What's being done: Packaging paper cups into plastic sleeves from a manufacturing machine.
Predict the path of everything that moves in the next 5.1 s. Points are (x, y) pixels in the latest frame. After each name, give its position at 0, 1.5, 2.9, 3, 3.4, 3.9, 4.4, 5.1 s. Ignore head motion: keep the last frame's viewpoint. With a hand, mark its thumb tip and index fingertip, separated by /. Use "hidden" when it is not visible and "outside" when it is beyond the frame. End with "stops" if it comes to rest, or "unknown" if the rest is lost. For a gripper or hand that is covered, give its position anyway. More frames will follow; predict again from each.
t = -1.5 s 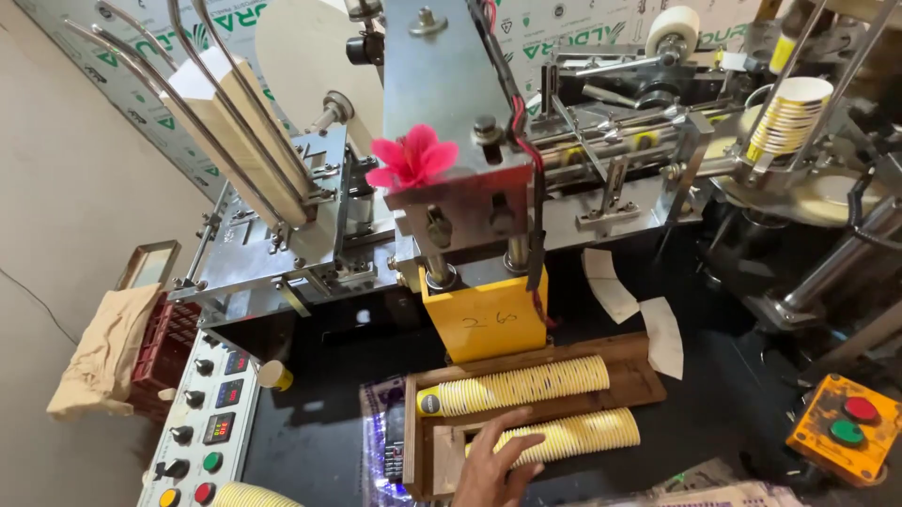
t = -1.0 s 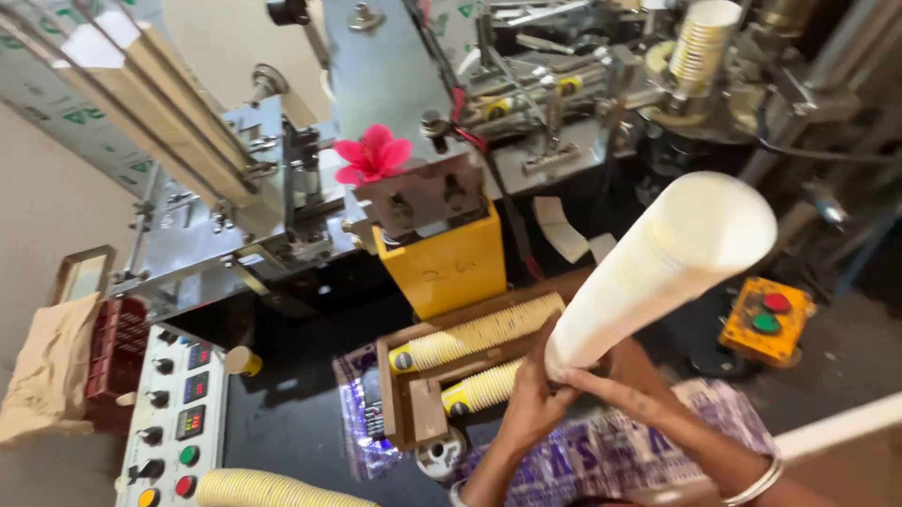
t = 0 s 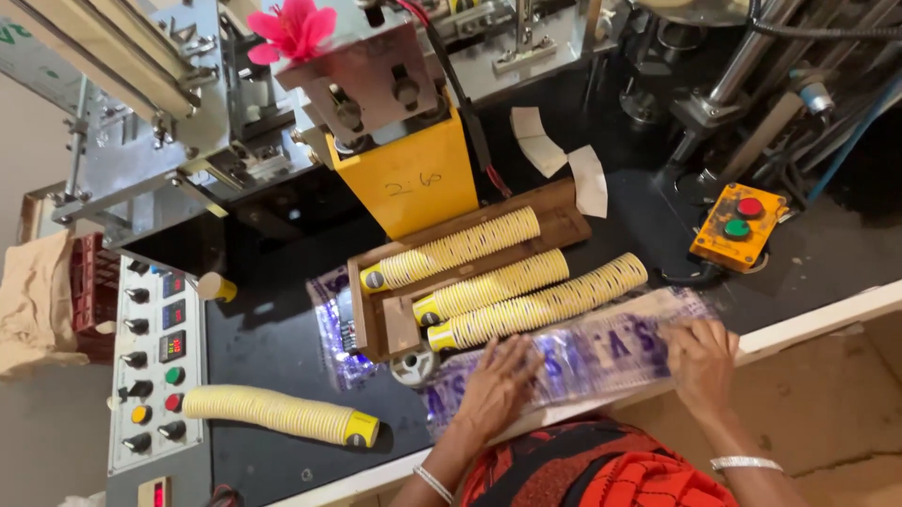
stack of yellow paper cups: (451, 249) (451, 249) (451, 249) (451, 249) (451, 249) (493, 274) (534, 337) (555, 343)
clear plastic sleeve with purple print: (592, 352) (566, 325) (546, 332) (545, 331) (487, 352) (475, 325) (421, 295) (551, 323)
left hand: (532, 382)/(539, 348) (542, 312)/(541, 306) (532, 318)/(536, 307) (529, 314)/(533, 304) (444, 305)/(445, 304) (405, 283)/(402, 287) (395, 222)/(390, 209) (559, 449)/(559, 443)
right hand: (671, 335)/(666, 324) (589, 321)/(580, 312) (553, 312)/(550, 297) (549, 310)/(547, 298) (530, 328)/(525, 325) (536, 297)/(533, 299) (510, 267)/(464, 264) (630, 372)/(620, 369)

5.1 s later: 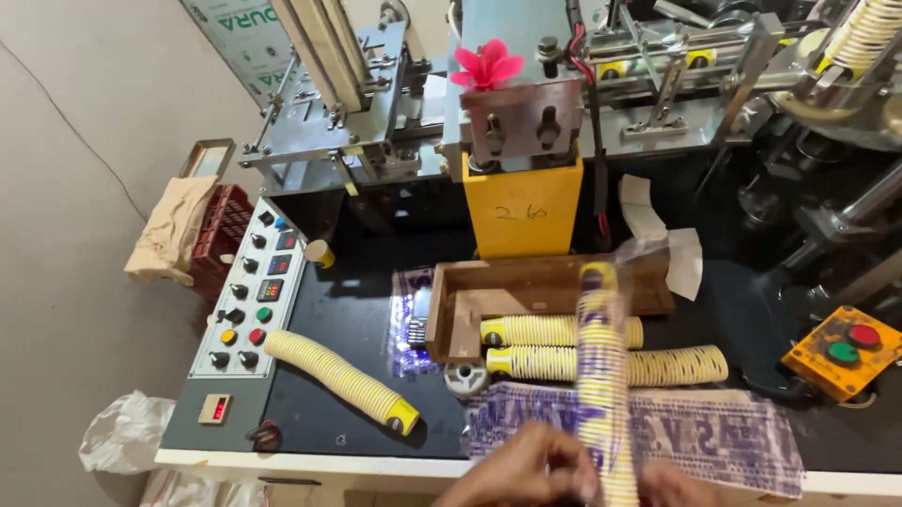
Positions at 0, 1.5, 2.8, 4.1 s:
stack of yellow paper cups: (603, 394) (875, 483) outside (720, 390)
clear plastic sleeve with purple print: (606, 373) (806, 448) outside (686, 375)
left hand: (589, 483)/(589, 479) (698, 431)/(706, 415) (710, 168)/(734, 219) (701, 344)/(696, 327)
right hand: (669, 456)/(659, 450) (854, 397)/(860, 357) (848, 199)/(855, 177) (641, 415)/(678, 339)

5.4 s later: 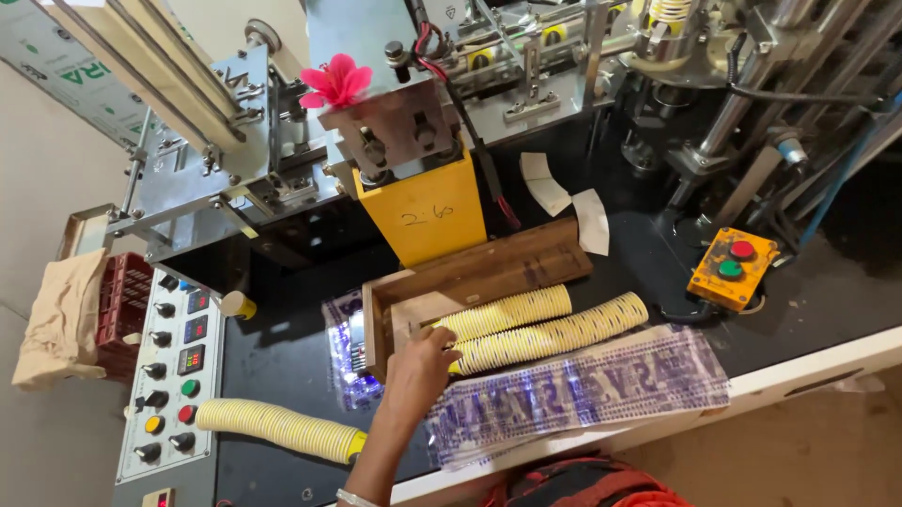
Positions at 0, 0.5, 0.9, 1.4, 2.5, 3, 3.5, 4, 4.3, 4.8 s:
stack of yellow paper cups: (550, 338) (541, 325) (476, 264) (456, 269) (448, 279) stops
clear plastic sleeve with purple print: hidden hidden hidden hidden (583, 390) (602, 379) (595, 377) (583, 368) (581, 374) (553, 373)
left hand: (461, 354)/(462, 342) (449, 363)/(451, 333) (424, 313)/(414, 283) (505, 285)/(530, 253) (525, 423)/(524, 376) (570, 413)/(583, 370) (599, 359)/(587, 350) (585, 333)/(577, 320) (569, 343)/(571, 335) (537, 347)/(540, 343)
right hand: (799, 404)/(811, 369) (620, 294)/(629, 272) (585, 267)/(604, 249) (544, 264)/(553, 251) (657, 379)/(661, 365) (650, 368)/(652, 350) (607, 394)/(607, 389) (600, 360)/(619, 370) (584, 361)/(600, 371) (557, 344)/(554, 331)

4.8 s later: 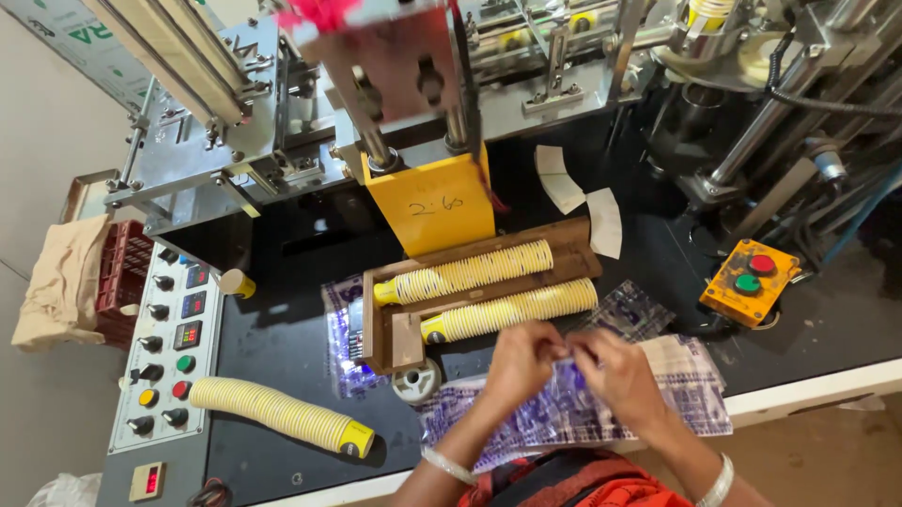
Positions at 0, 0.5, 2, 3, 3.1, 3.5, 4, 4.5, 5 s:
stack of yellow paper cups: (464, 273) (464, 273) (508, 294) (552, 366) (557, 363) (569, 379) (625, 328) (686, 384) (719, 446)
clear plastic sleeve with purple print: (567, 373) (547, 381) (469, 352) (502, 281) (522, 262) (570, 364) (634, 339) (686, 354) (718, 419)
left hand: (552, 345)/(555, 340) (539, 341)/(532, 343) (420, 289)/(418, 290) (492, 220)/(487, 211) (526, 270)/(531, 260) (585, 454)/(588, 455) (722, 400)/(707, 391) (619, 309)/(618, 305) (651, 378)/(652, 366)
right hand: (573, 344)/(571, 330) (550, 338)/(545, 326) (533, 328)/(539, 305) (527, 274)/(503, 286) (542, 278)/(532, 282) (647, 447)/(644, 443) (715, 413)/(699, 372) (782, 358)/(801, 325) (773, 384)/(760, 362)

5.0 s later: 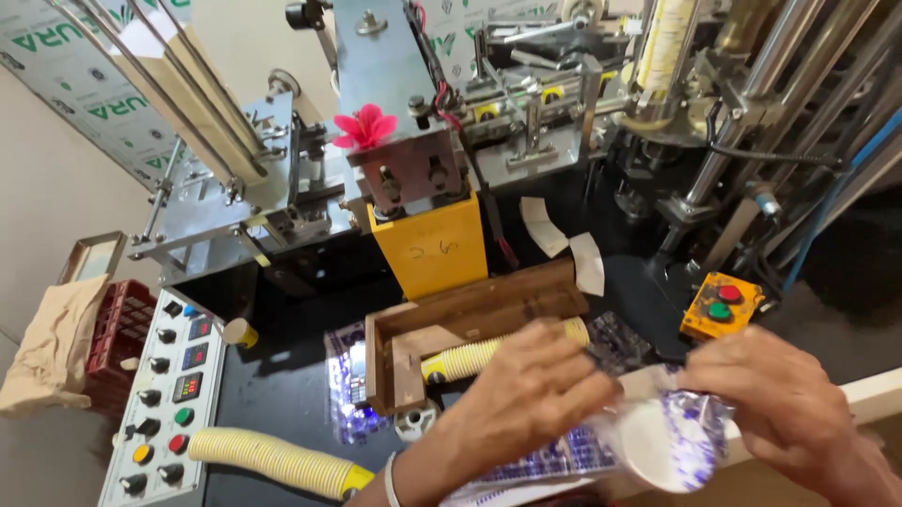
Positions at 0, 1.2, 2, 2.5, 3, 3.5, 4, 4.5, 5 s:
stack of yellow paper cups: (486, 353) (486, 353) (486, 353) (486, 353) (486, 353) (507, 355) (483, 324) (449, 324) (449, 324)
stack of yellow paper cups: (655, 439) (598, 397) (601, 381) (588, 401) (601, 444) hidden hidden hidden hidden
stack of yellow paper cups: (279, 461) (279, 461) (279, 461) (279, 461) (279, 461) (279, 461) (279, 461) (242, 478) (287, 490)
clear plastic sleeve with purple print: (665, 430) (608, 388) (602, 374) (588, 401) (601, 444) hidden hidden hidden hidden
left hand: (605, 395)/(605, 384) (642, 364)/(645, 357) (603, 370)/(596, 360) (564, 409)/(567, 393) (575, 400)/(566, 395) (435, 383)/(430, 367) (430, 361)/(418, 327) (355, 485)/(329, 473) (396, 484)/(320, 503)
right hand: (710, 398)/(694, 377) (645, 326)/(625, 308) (574, 428)/(590, 343) (602, 407)/(612, 410) (590, 491)/(602, 424) (820, 368)/(824, 352) (554, 327)/(558, 325) (410, 366)/(404, 337) (192, 494)/(181, 477)

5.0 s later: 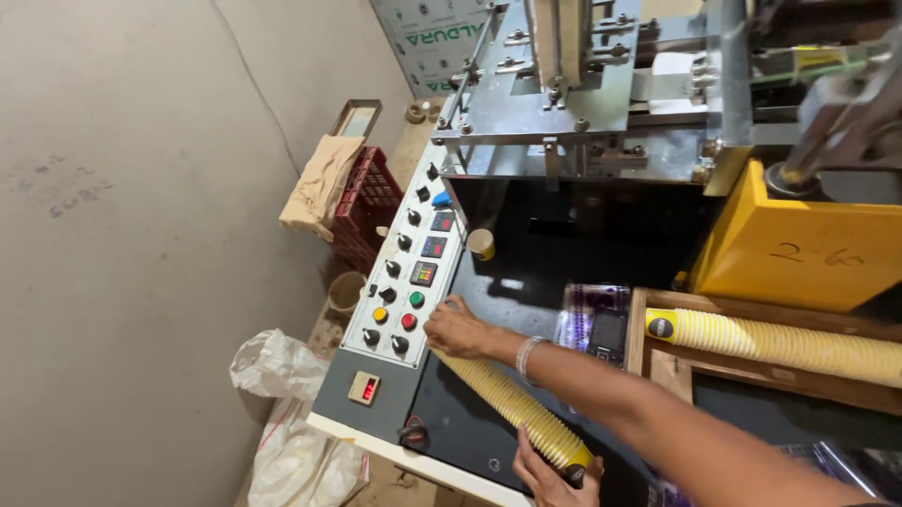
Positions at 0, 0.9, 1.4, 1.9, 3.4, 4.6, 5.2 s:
stack of yellow paper cups: (782, 342) (782, 342) (782, 342) (782, 342) (782, 342) (782, 342) (782, 371)
stack of yellow paper cups: (510, 401) (797, 411) (776, 420) stops
clear plastic sleeve with purple print: (806, 488) (806, 488) (806, 488) (806, 488) outside outside (782, 439)
left hand: (601, 456)/(522, 423) (769, 433)/(849, 411) (852, 475)/outside (832, 394)/outside outside (870, 506)/(866, 501) (681, 357)/(672, 356)
right hand: (427, 349)/(422, 330) (899, 448)/outside outside outside outside outside (848, 407)/(880, 368)

